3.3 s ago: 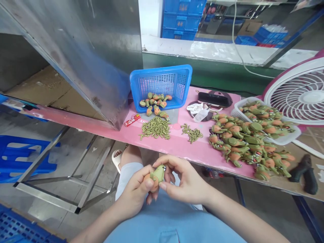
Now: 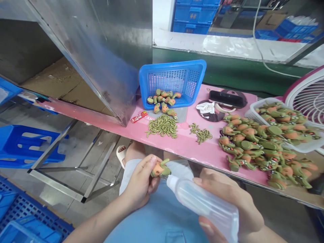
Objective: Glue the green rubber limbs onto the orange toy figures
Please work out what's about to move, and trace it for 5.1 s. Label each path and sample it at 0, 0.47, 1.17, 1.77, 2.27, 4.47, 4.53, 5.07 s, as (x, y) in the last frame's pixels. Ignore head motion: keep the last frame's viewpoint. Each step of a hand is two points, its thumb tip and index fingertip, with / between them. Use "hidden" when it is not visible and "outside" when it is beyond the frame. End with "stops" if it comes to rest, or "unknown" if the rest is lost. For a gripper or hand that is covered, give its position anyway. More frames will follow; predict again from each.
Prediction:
orange and green toy figure: (160, 169) (160, 170) (160, 169) (160, 168) (159, 165) (152, 168) (154, 166) (159, 167)
translucent glue bottle: hidden (203, 204) (202, 202) (198, 198) (201, 186) (211, 112) stops
green rubber limb: hidden hidden hidden hidden hidden hidden (159, 152) (160, 160)
left hand: (160, 154)/(160, 165) (159, 154)/(159, 164) (160, 153)/(159, 164) (160, 154)/(160, 164) (159, 153)/(159, 161) (142, 155)/(149, 163) (155, 155)/(158, 165) (157, 150)/(161, 162)

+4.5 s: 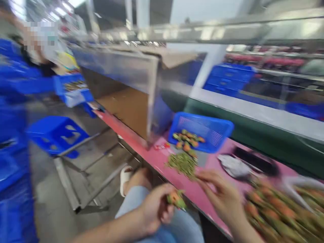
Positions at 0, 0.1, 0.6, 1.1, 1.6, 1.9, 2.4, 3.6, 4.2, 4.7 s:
orange and green toy figure: (176, 199) (179, 197) (187, 200) (187, 201) (186, 203) (187, 206) (190, 202) (198, 217) (198, 220) (198, 220)
green rubber limb: hidden (189, 185) (189, 192) (187, 193) (187, 194) (187, 196) (193, 196) (208, 221) (207, 224) (207, 224)
left hand: (170, 182)/(173, 193) (183, 187)/(183, 199) (190, 182)/(187, 197) (189, 181)/(186, 202) (192, 184)/(187, 203) (191, 186)/(187, 206) (191, 186)/(190, 199) (201, 224)/(197, 219) (204, 230)/(198, 226) (205, 231)/(198, 224)

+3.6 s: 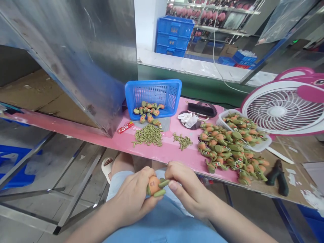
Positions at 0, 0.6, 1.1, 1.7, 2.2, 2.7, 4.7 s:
orange and green toy figure: (154, 186) (156, 188) (155, 188) (151, 172) (245, 140) hidden hidden
orange and green toy figure: (157, 123) (157, 123) (157, 123) (157, 123) (157, 123) (157, 123) (142, 183)
left hand: (160, 188)/(157, 186) (163, 192)/(158, 191) (163, 192)/(158, 190) (154, 168)/(149, 168) (157, 167)/(146, 152) (148, 131)/(151, 125) (144, 190)/(149, 166)
right hand: (172, 181)/(170, 188) (166, 183)/(171, 196) (165, 184)/(171, 198) (151, 185)/(154, 172) (238, 136)/(237, 138) unknown

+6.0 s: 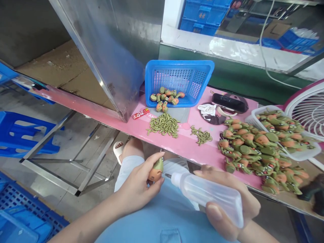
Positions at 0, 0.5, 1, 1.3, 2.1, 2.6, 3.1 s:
translucent glue bottle: (205, 194) (204, 193) (225, 181) (213, 129) (208, 117) stops
orange and green toy figure: (156, 171) (157, 171) (155, 166) (156, 165) (153, 166) (154, 167) (161, 177)
green rubber limb: hidden hidden hidden hidden hidden (175, 127) (168, 168)
left hand: (157, 176)/(163, 154) (158, 177)/(164, 154) (161, 171)/(159, 152) (152, 159)/(152, 152) (150, 162)/(152, 152) (150, 159)/(157, 152) (157, 164)/(162, 152)

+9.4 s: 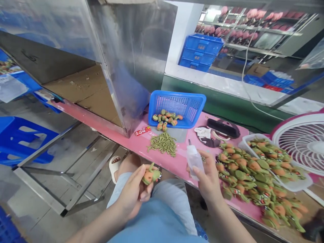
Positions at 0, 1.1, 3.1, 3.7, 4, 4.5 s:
translucent glue bottle: (194, 161) hidden (191, 198) (191, 195) (205, 186) (200, 156)
orange and green toy figure: (150, 176) (156, 180) (156, 179) (155, 180) (153, 178) (143, 160)
green rubber limb: (151, 167) (159, 170) (159, 170) (158, 171) (156, 168) (143, 153)
left hand: (151, 164)/(154, 169) (152, 174)/(159, 175) (153, 173)/(160, 174) (151, 173)/(157, 173) (151, 172)/(153, 170) (144, 155)/(145, 157)

